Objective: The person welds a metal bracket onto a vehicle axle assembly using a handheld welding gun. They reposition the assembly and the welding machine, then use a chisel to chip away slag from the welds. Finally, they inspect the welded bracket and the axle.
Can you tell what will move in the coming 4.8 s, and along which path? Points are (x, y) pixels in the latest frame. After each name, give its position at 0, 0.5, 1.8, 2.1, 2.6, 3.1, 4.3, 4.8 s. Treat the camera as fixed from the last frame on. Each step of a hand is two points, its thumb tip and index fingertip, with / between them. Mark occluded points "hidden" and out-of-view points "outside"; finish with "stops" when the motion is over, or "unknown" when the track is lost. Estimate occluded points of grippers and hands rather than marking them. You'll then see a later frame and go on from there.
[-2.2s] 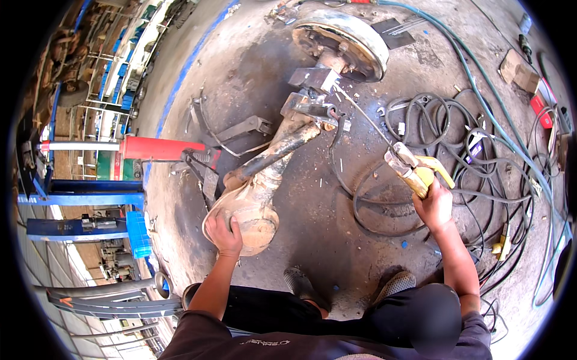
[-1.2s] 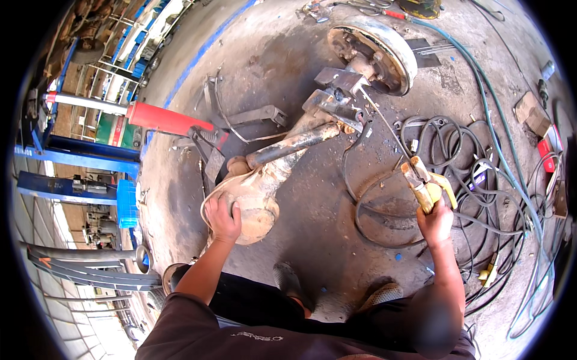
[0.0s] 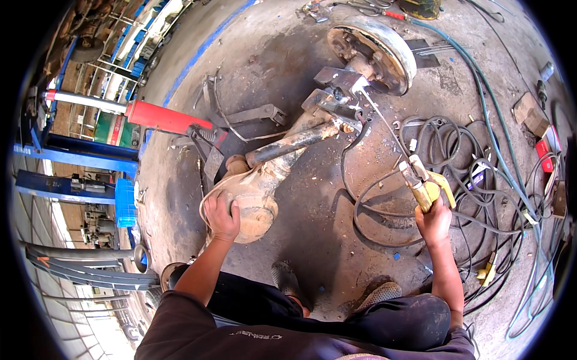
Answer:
yellow electrode holder with welding rod: (422, 184) (422, 184) (408, 194) (403, 188) (402, 182) (404, 185) (396, 176) (392, 180)
right hand: (419, 208)/(430, 192) (419, 208)/(430, 193) (409, 219)/(420, 215) (406, 213)/(418, 209) (406, 206)/(418, 203) (407, 206)/(418, 203) (407, 201)/(415, 198) (407, 201)/(414, 198)

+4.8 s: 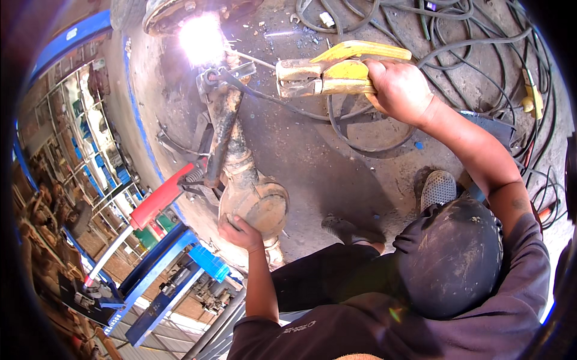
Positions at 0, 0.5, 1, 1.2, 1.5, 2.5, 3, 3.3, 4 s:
yellow electrode holder with welding rod: (331, 77) (353, 79) (329, 73) (325, 68) (322, 72) (322, 73) (360, 76) (350, 75) (313, 67)
right hand: (371, 83)/(374, 73) (382, 96)/(390, 82) (367, 87)/(372, 74) (365, 83)/(369, 70) (363, 80)/(367, 71) (362, 83)/(366, 71) (383, 96)/(389, 80) (379, 95)/(386, 81) (354, 83)/(357, 70)

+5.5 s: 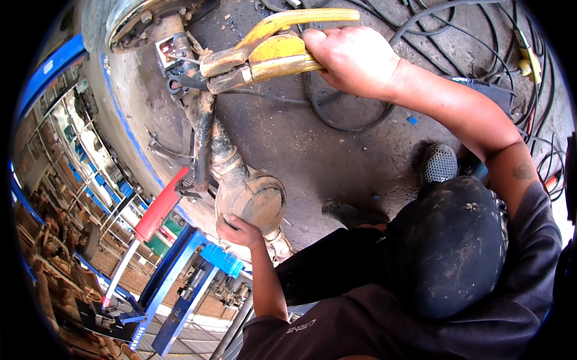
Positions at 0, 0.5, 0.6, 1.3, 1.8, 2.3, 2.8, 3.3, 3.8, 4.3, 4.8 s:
yellow electrode holder with welding rod: (263, 59) (262, 58) (262, 59) (259, 55) (326, 52) (398, 72) (388, 87) (397, 79) (400, 85) stops
left hand: (232, 215)/(221, 215) (231, 216)/(221, 215) (231, 216)/(221, 215) (231, 216)/(221, 215) (232, 216)/(221, 215) (229, 214)/(218, 215) (230, 213)/(221, 212) (230, 212)/(222, 215) (234, 211)/(225, 212) (265, 193)/(264, 177) (338, 155)/(337, 134)
right hand: (321, 58)/(322, 49) (320, 58)/(322, 50) (320, 58)/(321, 50) (318, 58)/(316, 49) (360, 80)/(364, 60) (383, 110)/(385, 97) (374, 104)/(373, 106) (388, 108)/(402, 99) (410, 125)/(414, 109) (459, 184)/(459, 152) (454, 230)/(460, 210)

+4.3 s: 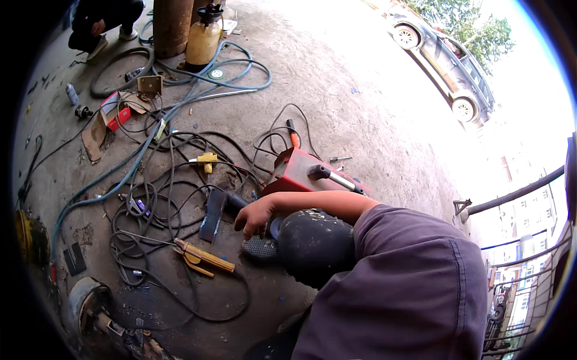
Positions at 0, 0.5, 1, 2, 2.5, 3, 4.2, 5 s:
dark steel channel bracket: (213, 215) (213, 215) (213, 215) (213, 215) (213, 215) (213, 215) (212, 228) outside
left hand: outside (220, 307)/(211, 303) (221, 303)/(204, 293) (226, 290)/(216, 292) (229, 307)/(219, 310) (248, 269)/(238, 268) (213, 243)/(201, 232) outside
right hand: (247, 241)/(239, 235) (289, 242)/(281, 237) (295, 225)/(288, 218) (317, 225)/(309, 205) (301, 275)/(298, 271) (327, 296)/(321, 291) (368, 295)/(358, 293) (377, 320)/(370, 324)

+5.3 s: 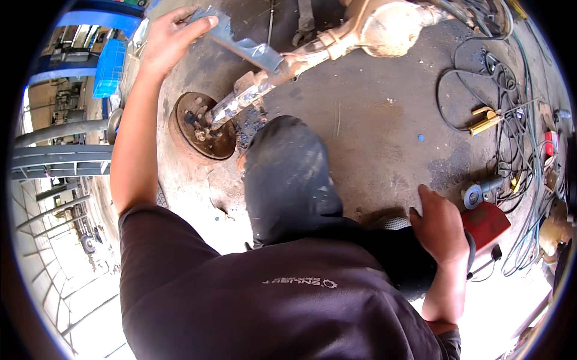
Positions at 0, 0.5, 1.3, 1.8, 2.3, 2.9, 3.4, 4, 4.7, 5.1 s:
dark steel channel bracket: (239, 42) (220, 101) (230, 112) (221, 109) stops
left hand: (214, 23)/(203, 14) (222, 74)/(219, 79) (237, 83)/(227, 86) (200, 79)/(198, 77) (248, 66)/(246, 55) (344, 89)/(346, 75) (269, 118)/(269, 120) (249, 179)/(249, 185) (316, 163)/(319, 147) (295, 172)/(298, 158)
right hand: (415, 210)/(424, 198) (413, 187)/(423, 171) (403, 173)/(412, 158) (400, 172)/(407, 161) (417, 168)/(422, 164) (425, 196)/(432, 187) (408, 207)/(408, 193) (376, 218)/(372, 207) (375, 190)/(380, 178) (343, 184)/(357, 169)

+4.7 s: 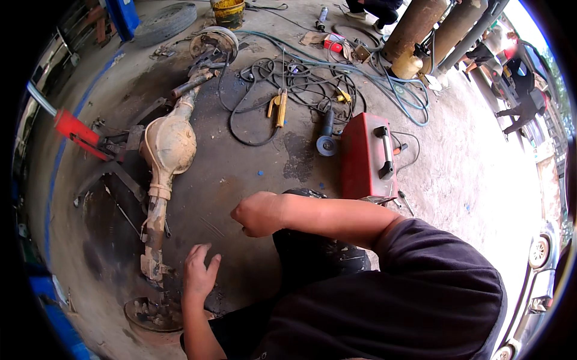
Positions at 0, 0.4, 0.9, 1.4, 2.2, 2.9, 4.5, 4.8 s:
left hand: (214, 260)/(206, 250) (221, 280)/(213, 271) (216, 285)/(207, 278) (221, 238)/(214, 228) (333, 166)/(327, 158) (281, 139)/(270, 148) (362, 60)/(366, 56) (360, 60)/(358, 57)
right hand: (248, 229)/(246, 221) (232, 249)/(231, 234) (216, 248)/(215, 235) (303, 103)/(308, 104) (352, 115)/(355, 115) stops

